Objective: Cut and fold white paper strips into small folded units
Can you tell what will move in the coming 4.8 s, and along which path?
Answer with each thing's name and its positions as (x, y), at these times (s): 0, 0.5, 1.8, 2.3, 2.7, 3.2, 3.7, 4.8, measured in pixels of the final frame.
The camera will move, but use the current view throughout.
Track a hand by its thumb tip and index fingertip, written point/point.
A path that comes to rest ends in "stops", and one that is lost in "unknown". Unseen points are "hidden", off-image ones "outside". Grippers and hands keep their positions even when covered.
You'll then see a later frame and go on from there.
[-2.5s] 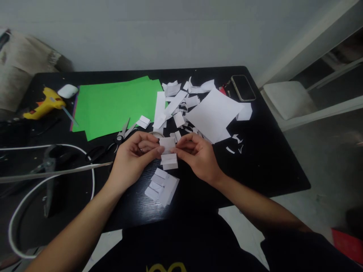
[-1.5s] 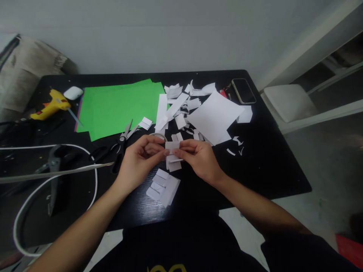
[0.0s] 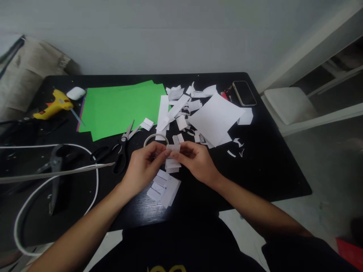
pleated white paper strip: (173, 158) (172, 156) (169, 160) (170, 160) (168, 161) (170, 157) (171, 152) (183, 154)
left hand: (170, 151)/(167, 156) (171, 150)/(167, 155) (166, 149)/(165, 147) (164, 155)/(170, 149) (163, 160)/(169, 152) (162, 158)/(165, 160) (164, 153)/(165, 155) (120, 156)/(107, 152)
right hand: (169, 154)/(172, 152) (169, 156)/(173, 146) (174, 149)/(172, 145) (176, 155)/(170, 147) (173, 153)/(170, 149) (175, 150)/(177, 147) (177, 152)/(172, 145) (178, 145)/(176, 145)

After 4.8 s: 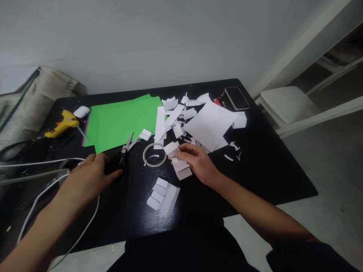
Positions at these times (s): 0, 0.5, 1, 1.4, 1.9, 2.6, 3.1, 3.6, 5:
black-handled scissors: (123, 152) (114, 153) (134, 179) (142, 173) (146, 172) (147, 172) (148, 172) hidden (116, 151)
small folded white paper unit: hidden hidden hidden hidden hidden hidden (167, 150) (135, 146) (135, 146)
left hand: (121, 167)/(110, 164) (110, 166)/(101, 167) (129, 199)/(126, 185) (131, 189)/(134, 178) (136, 188)/(138, 179) (137, 185)/(135, 183) (138, 185)/(131, 189) unknown

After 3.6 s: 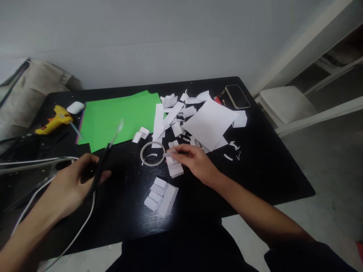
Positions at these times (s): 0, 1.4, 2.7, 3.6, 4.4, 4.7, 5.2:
pleated white paper strip: (174, 163) (172, 159) (172, 167) (170, 170) stops
thin roll of tape: (153, 154) (153, 154) (152, 152) (165, 149) (155, 150) (160, 148) (161, 146)
right hand: (170, 155)/(167, 152) (174, 154)/(174, 154) (174, 157)/(169, 158) (162, 162)/(164, 133) (156, 166)/(151, 138) (162, 160)/(157, 139) (161, 162)/(162, 134)

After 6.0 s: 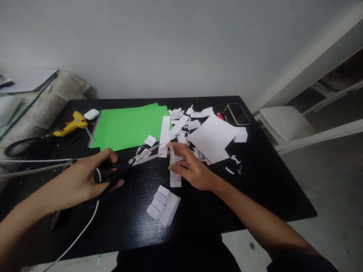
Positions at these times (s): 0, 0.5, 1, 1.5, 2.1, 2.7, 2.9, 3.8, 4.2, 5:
black-handled scissors: (128, 164) (139, 165) (132, 164) (126, 164) (141, 176) (142, 169) (141, 169) (120, 172) stops
thin roll of tape: (173, 158) (171, 160) (172, 163) (173, 158) (189, 158) hidden hidden hidden hidden (185, 153)
short piece of white tape: hidden hidden hidden hidden (168, 162) (172, 157) (170, 152) (163, 143) (162, 145) (127, 134)
left hand: (120, 179)/(114, 167) (123, 174)/(125, 167) unknown
right hand: (169, 168)/(167, 147) (168, 172)/(165, 148) (169, 175)/(164, 159) (169, 174)/(173, 145) (173, 161)/(172, 155) (172, 163)/(171, 161) (176, 157)/(171, 153) (176, 148)/(165, 146) (175, 149)/(164, 148) (151, 146)/(149, 142)

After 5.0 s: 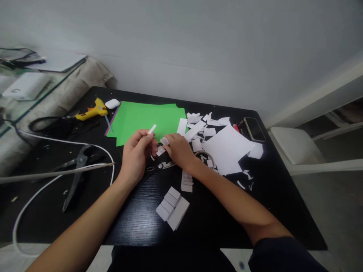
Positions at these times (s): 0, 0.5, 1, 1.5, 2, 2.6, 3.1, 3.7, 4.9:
small folded white paper unit: (165, 141) (175, 154) (185, 157) (184, 161) (184, 161) (184, 161) (188, 160) (187, 164) (183, 177)
short piece of white tape: (152, 129) (165, 135) (174, 145) (182, 156) (182, 156) (182, 157) (183, 156) hidden hidden
left hand: (154, 134)/(153, 136) (174, 151)/(165, 140) (179, 155)/(174, 152) (179, 159)/(180, 163) (179, 159)/(180, 163) (178, 159)/(178, 163) (174, 153)/(168, 159) (181, 160)/(180, 164) (139, 174)/(141, 168)
right hand: (165, 145)/(163, 140) (174, 148)/(172, 148) (185, 157)/(187, 154) (182, 161)/(184, 157) (182, 161)/(184, 157) (183, 158)/(183, 158) (188, 158)/(188, 158) (189, 157)/(187, 163) (200, 173)/(199, 148)

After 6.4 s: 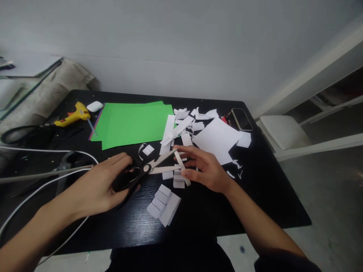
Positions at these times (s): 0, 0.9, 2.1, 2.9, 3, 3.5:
thin roll of tape: (182, 168) (181, 168) (176, 163) (173, 166) stops
right hand: (181, 175)/(175, 147) (179, 174)/(172, 149) (172, 178)/(174, 148) (171, 181)/(167, 150) stops

